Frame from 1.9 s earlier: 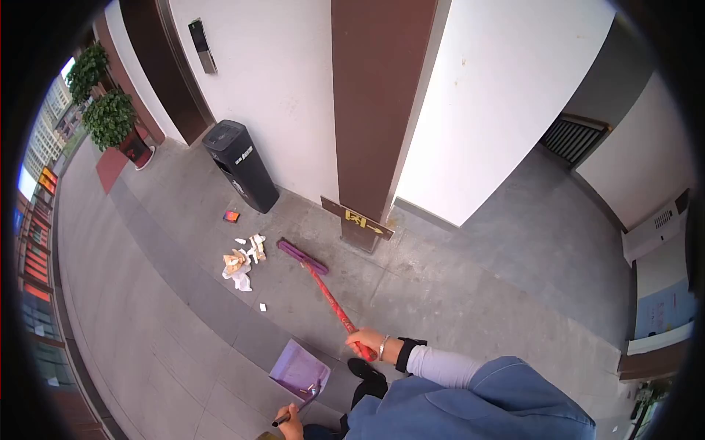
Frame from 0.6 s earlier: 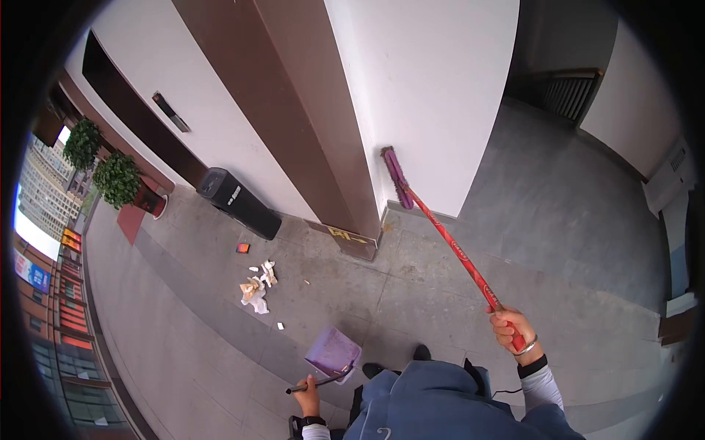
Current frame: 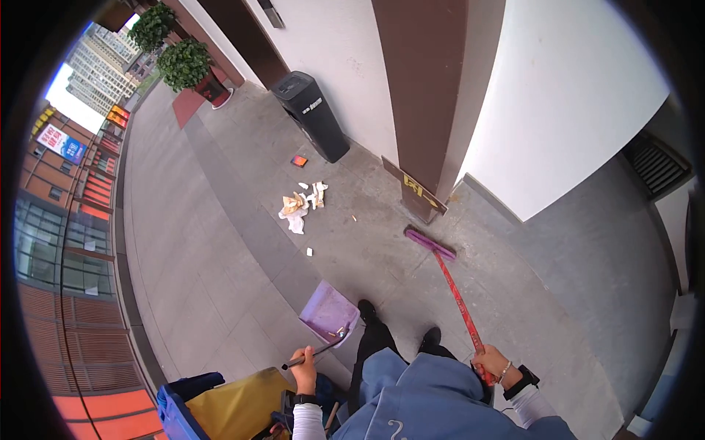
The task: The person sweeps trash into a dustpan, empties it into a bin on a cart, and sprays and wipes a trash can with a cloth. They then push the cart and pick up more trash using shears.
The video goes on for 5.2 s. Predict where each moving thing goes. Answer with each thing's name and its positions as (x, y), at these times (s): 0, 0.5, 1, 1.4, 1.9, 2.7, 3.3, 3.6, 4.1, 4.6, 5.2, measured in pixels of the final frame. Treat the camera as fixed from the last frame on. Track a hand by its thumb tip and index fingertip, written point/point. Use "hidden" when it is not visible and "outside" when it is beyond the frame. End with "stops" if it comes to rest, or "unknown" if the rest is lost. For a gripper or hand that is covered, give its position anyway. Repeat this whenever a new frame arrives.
purple broom with red handle: (457, 297) (309, 212) (271, 216) (274, 247) (271, 164) (299, 205) (299, 246) (299, 274) (302, 339) outside outside
purple long-handled dustpan: (329, 312) (282, 270) (252, 234) (251, 234) (257, 232) (275, 208) (287, 269) (299, 315) (333, 414) outside outside
pile of crumpled paper and wrappers: (294, 211) (294, 211) (235, 207) (233, 231) (239, 222) (264, 207) (273, 264) (283, 310) (318, 416) hidden outside
tan and white carton: (318, 195) (318, 195) (256, 186) (247, 211) (262, 205) hidden hidden hidden hidden hidden hidden
small orange packet: (300, 161) (300, 161) (300, 161) (300, 161) (249, 154) hidden hidden hidden hidden hidden hidden
left hand: (306, 348)/(310, 353) (283, 283)/(281, 290) (257, 235)/(255, 242) (258, 238)/(256, 245) (265, 245)/(263, 249) (265, 216)/(269, 224) unknown
right hand: (471, 361)/(476, 360) (336, 259)/(340, 255) (297, 243)/(298, 240) (307, 267)/(311, 261) (300, 171)/(301, 170) (357, 191)/(356, 187) unknown

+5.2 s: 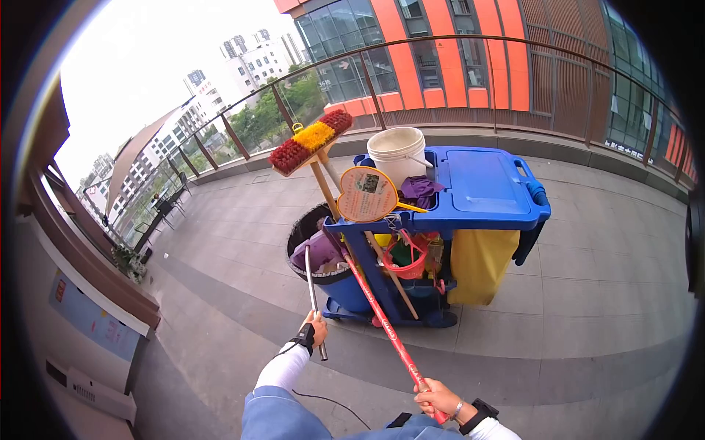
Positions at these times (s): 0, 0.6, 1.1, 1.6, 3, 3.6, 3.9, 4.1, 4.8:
purple broom with red handle: (380, 317) (387, 351) outside outside outside outside hidden hidden hidden
purple long-handled dustpan: (317, 253) (239, 273) (445, 410) outside outside (585, 436) (616, 436) hidden hidden
crumpled white tissue: outside outside outside outside (515, 420) (544, 406) (574, 405) (593, 416) hidden
left hand: (322, 333)/(322, 330) (289, 315)/(290, 315) (409, 390)/(401, 386) (553, 437)/(550, 433) outside/(548, 437) (585, 416)/(583, 411) (628, 409)/(625, 405) unknown
right hand: (416, 399)/(417, 391) (458, 439)/(451, 431) outside outside outside outside unknown

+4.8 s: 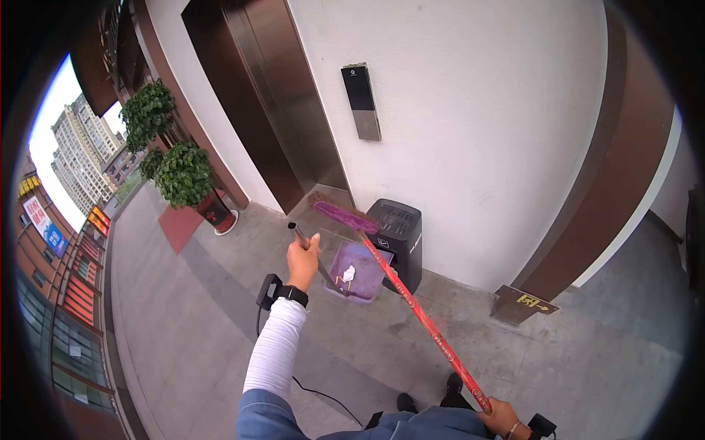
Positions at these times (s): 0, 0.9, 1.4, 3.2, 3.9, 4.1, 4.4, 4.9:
purple broom with red handle: (413, 305) (360, 356) hidden hidden hidden hidden hidden hidden
purple long-handled dustpan: (358, 272) (311, 403) hidden hidden hidden hidden hidden hidden
crumpled white tissue: (349, 274) (308, 408) hidden hidden hidden hidden hidden hidden
left hand: (317, 237)/(313, 251) outside unknown
right hand: (479, 413)/(490, 408) (458, 397)/(465, 394) unknown

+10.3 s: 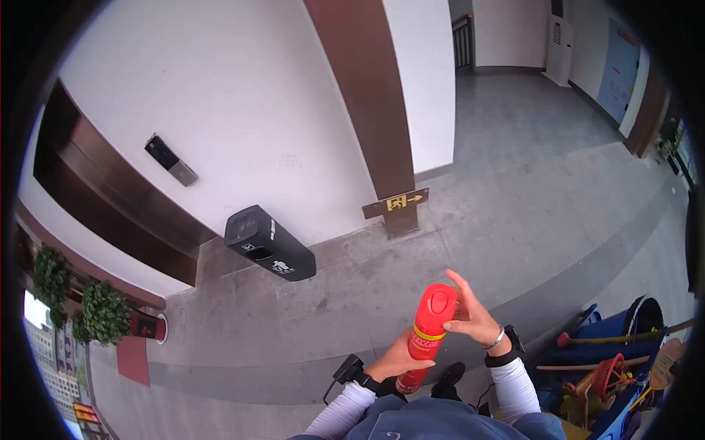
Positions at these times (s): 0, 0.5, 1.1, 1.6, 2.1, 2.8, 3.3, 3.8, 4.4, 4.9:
red spray can: (426, 335) (258, 335) (258, 285) (269, 270) (267, 271) (265, 274) (259, 287) (326, 341) outside (574, 413)
left hand: (432, 367)/(430, 335) (281, 355)/(263, 345) (273, 308)/(265, 303) (274, 291)/(271, 285) (272, 292)/(269, 287) (269, 297)/(266, 294) (259, 312)/(257, 302) (309, 357)/(317, 338) (414, 430)/(438, 422) (570, 375)/(578, 371)
right hand: (440, 335)/(440, 284) (247, 340)/(244, 315) (246, 284)/(247, 266) (259, 266)/(264, 254) (258, 262)/(263, 252) (259, 264)/(263, 253) (251, 279)/(265, 263) (303, 346)/(334, 338) outside (555, 412)/(580, 421)

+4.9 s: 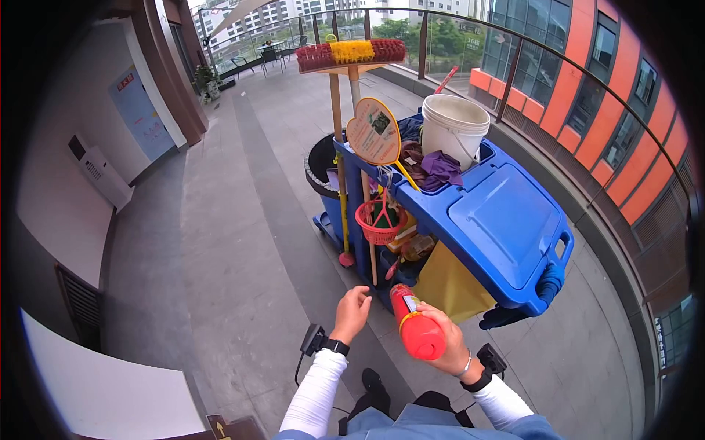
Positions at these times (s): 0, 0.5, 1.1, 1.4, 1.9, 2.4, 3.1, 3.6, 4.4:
red spray can: (414, 322) (393, 250) (391, 221) (402, 229) (405, 224) (401, 225) (400, 223) (398, 220) (380, 200)
small pink plastic basket: (381, 221) (359, 213) (356, 207) (361, 211) (367, 217) (364, 219) (360, 219) (357, 213) (351, 207)
left hand: (371, 301)/(367, 290) (352, 225)/(347, 214) (348, 221)/(345, 208) (353, 226)/(349, 212) (357, 236)/(353, 215) (353, 237)/(350, 215) (349, 232)/(346, 214) (344, 224)/(342, 209) (340, 227)/(339, 208)
right hand: (411, 349)/(426, 313) (392, 281)/(395, 254) (385, 229)/(394, 220) (392, 232)/(402, 224) (398, 228)/(410, 224) (403, 228)/(407, 228) (407, 227)/(408, 232) (390, 226)/(398, 216) (371, 207)/(382, 202)

